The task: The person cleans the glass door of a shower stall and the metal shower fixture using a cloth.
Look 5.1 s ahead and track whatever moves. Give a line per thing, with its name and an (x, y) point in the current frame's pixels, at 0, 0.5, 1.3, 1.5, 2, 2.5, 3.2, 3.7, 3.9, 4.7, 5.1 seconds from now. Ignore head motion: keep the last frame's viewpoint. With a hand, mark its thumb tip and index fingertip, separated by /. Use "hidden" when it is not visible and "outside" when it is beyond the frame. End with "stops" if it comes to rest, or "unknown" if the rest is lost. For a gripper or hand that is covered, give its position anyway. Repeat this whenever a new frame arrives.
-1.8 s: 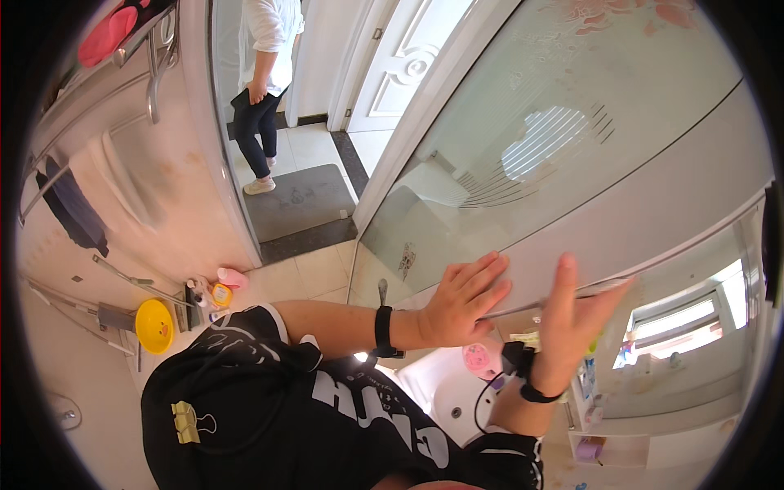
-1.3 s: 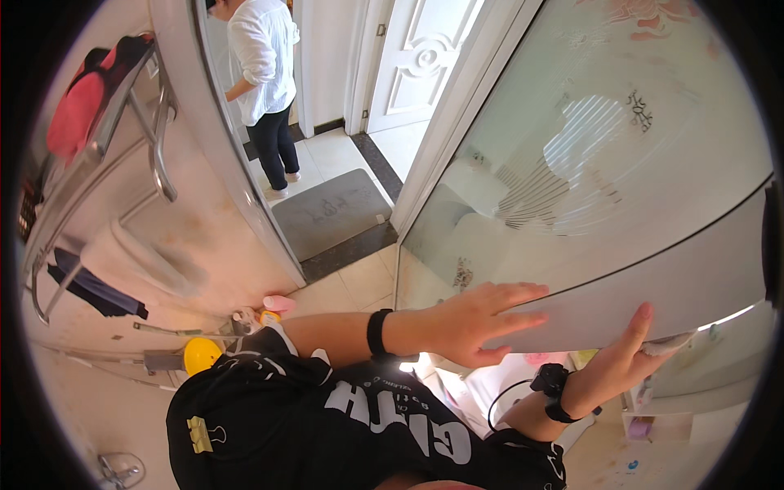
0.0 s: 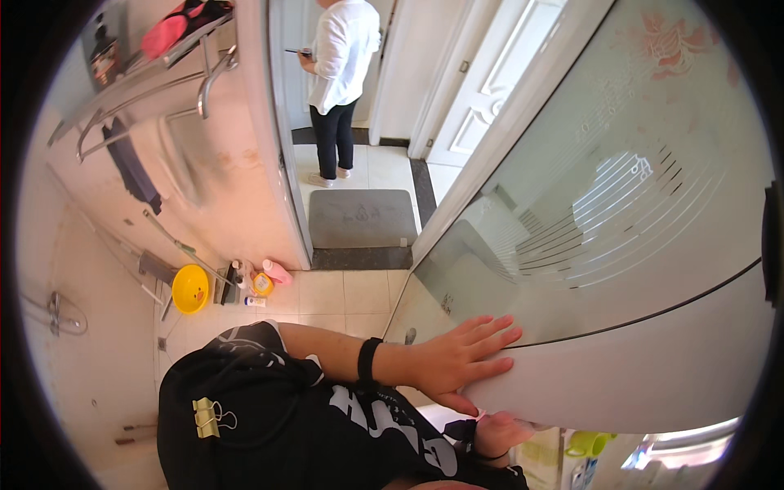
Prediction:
light grey cleaning cloth: (529, 425) (469, 396) (345, 304) (342, 263) (325, 207) outside (446, 117) (486, 360) (436, 434) (394, 478) (413, 475)
frosted glass door with white frame: (588, 227) (611, 201) (470, 122) (434, 123) (390, 94) (366, 114) (442, 191) (482, 290) (466, 292) (434, 359) (441, 368)
left hand: (474, 414)/(517, 359) (441, 391)/(481, 332) (309, 286)/(371, 236) (307, 271)/(367, 224) (301, 245)/(352, 214) (336, 292)/(363, 222) (379, 314)/(390, 255) (448, 344)/(457, 289) (452, 347)/(454, 286) (481, 357)/(488, 320) (495, 356)/(494, 310)
right hand: (506, 421)/(559, 371) (446, 404)/(470, 351) (304, 291)/(324, 256) (305, 249)/(343, 214) (289, 215)/(330, 170) unknown

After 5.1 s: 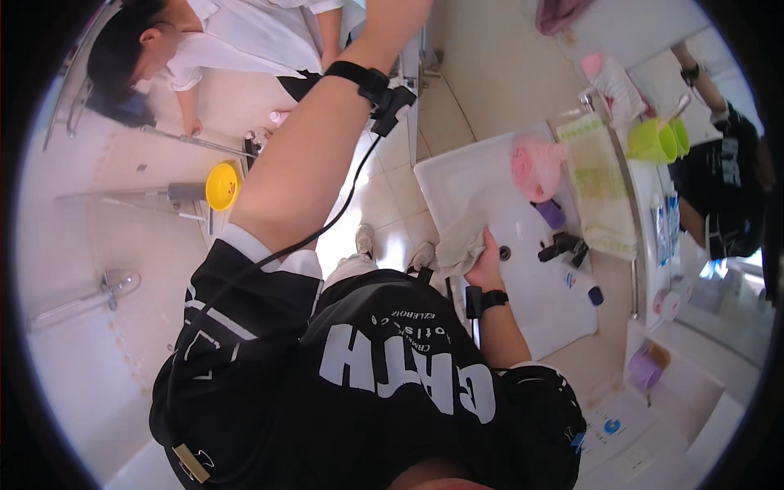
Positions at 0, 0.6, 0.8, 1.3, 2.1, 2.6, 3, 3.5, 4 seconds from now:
light grey cleaning cloth: (459, 247) (454, 245) (450, 240) outside outside outside (214, 67) (139, 151) (118, 258)
frosted glass door with white frame: (410, 55) (405, 14) (406, 12) outside outside outside outside hidden hidden
left hand: outside outside outside outside (467, 9)/outside (492, 21)/outside (267, 86)/(271, 74) (125, 204)/(127, 197) (113, 271)/(115, 273)
right hand: (485, 228)/(467, 220) (471, 235)/(453, 230) (470, 233)/(450, 226) outside outside outside outside (130, 122)/(132, 133) (115, 250)/(121, 259)

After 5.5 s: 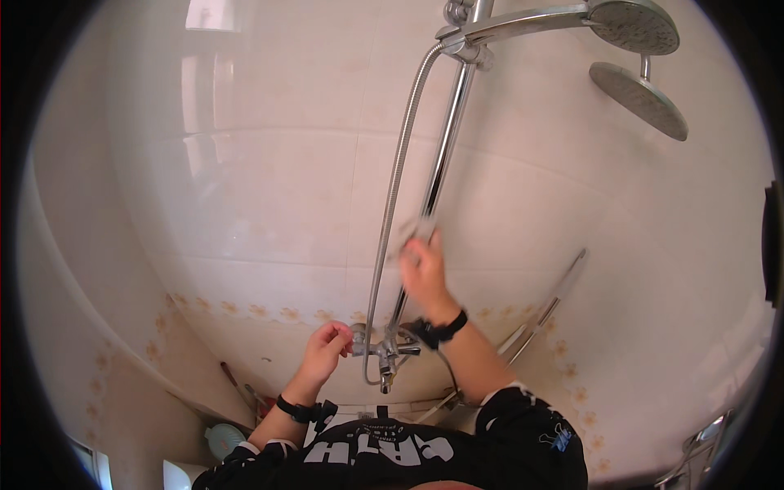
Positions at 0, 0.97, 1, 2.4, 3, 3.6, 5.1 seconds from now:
light grey cleaning cloth: (416, 235) (408, 281) (409, 285) (402, 310) (437, 189) (401, 299) (434, 278)
left hand: (348, 332)/(349, 335) (332, 327)/(334, 328) (329, 325)/(330, 327) (320, 332)/(323, 334) (331, 334)/(333, 336) (333, 328)/(335, 330) (401, 279)/(391, 280)
right hand: (404, 251)/(403, 247) (399, 284)/(400, 286) (398, 291)/(398, 293) (400, 320)/(395, 319) (440, 150)/(433, 140) (394, 305)/(392, 301) (439, 287)/(438, 272)

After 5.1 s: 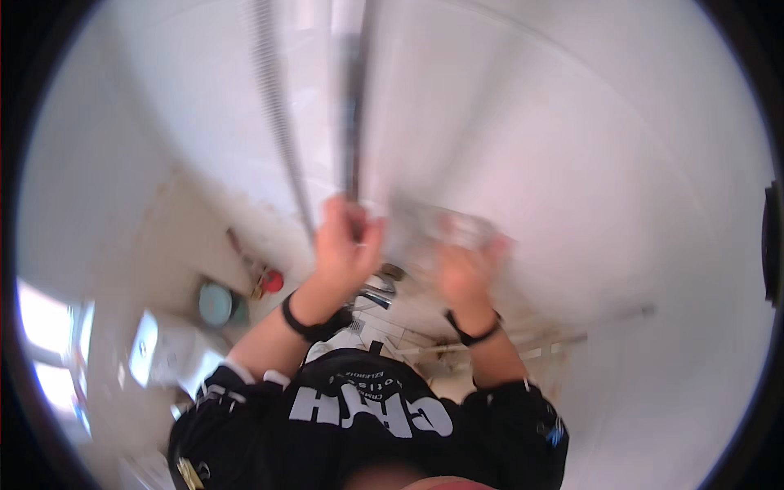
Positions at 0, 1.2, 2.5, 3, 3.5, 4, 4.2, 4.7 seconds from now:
light grey cleaning cloth: (443, 233) (161, 455) hidden hidden hidden hidden hidden hidden
left hand: (377, 221)/(359, 216) (147, 465)/(144, 440) unknown
right hand: (446, 247)/(452, 227) (143, 443)/(135, 434) unknown

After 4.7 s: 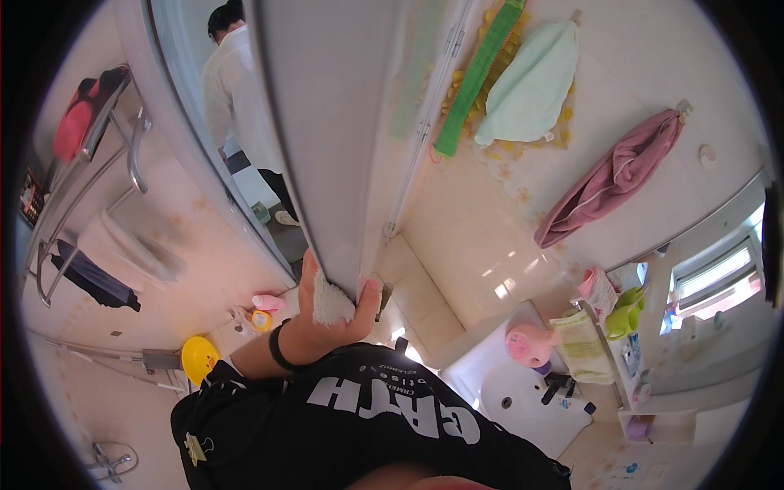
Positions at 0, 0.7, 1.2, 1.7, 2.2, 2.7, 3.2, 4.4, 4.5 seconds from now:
light grey cleaning cloth: (331, 301) (304, 291) (304, 291) (300, 289) (302, 274) (290, 270) (319, 59) hidden hidden
frosted glass door with white frame: (361, 135) (330, 130) (342, 128) (355, 135) (372, 152) (353, 148) (416, 178) (459, 92) (472, 93)
black smartphone: hidden (515, 255) (477, 353) hidden hidden hidden hidden hidden hidden
left hand: (362, 283)/(345, 243) (350, 284)/(336, 243) (347, 279)/(318, 238) (346, 275)/(312, 239) (342, 263)/(319, 232) (334, 264)/(311, 235) (439, 142)/(397, 35) unknown
right hand: (455, 394)/(449, 403) (541, 253)/(499, 234) (480, 350)/(470, 358) (461, 432)/(457, 440) (456, 432)/(452, 439) (447, 437)/(445, 444) (487, 332)/(495, 301) (392, 275)/(451, 251) (398, 273)/(455, 252)

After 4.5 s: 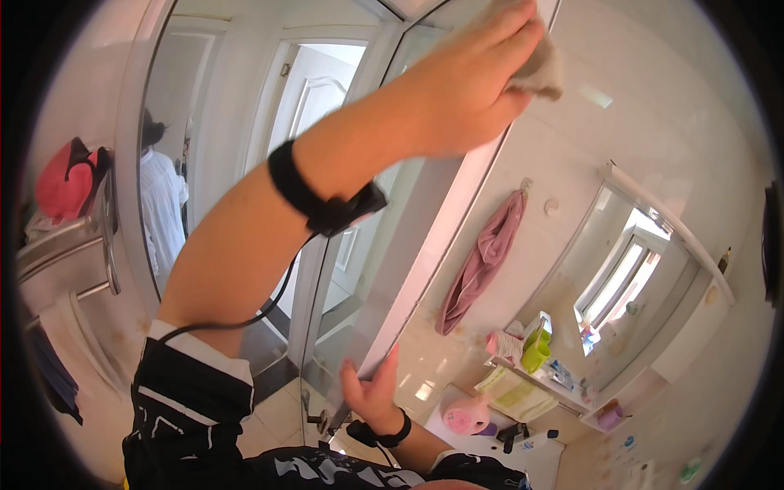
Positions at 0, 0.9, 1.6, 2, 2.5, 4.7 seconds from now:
light grey cleaning cloth: (533, 61) (462, 252) (389, 393) (415, 326) (361, 429) hidden
frosted glass door with white frame: (398, 233) (416, 208) (409, 280) (427, 280) (370, 359) (238, 318)
left hand: (516, 103)/(546, 30) (470, 308)/(484, 236) (393, 388)/(396, 377) (437, 337)/(425, 325) (337, 424)/(346, 402) (187, 269)/(186, 281)
right hand: (350, 361)/(387, 332) (395, 375)/(429, 336) (427, 358)/(430, 320) (430, 355)/(410, 323) (384, 442)/(388, 405) (185, 88)/(235, 42)

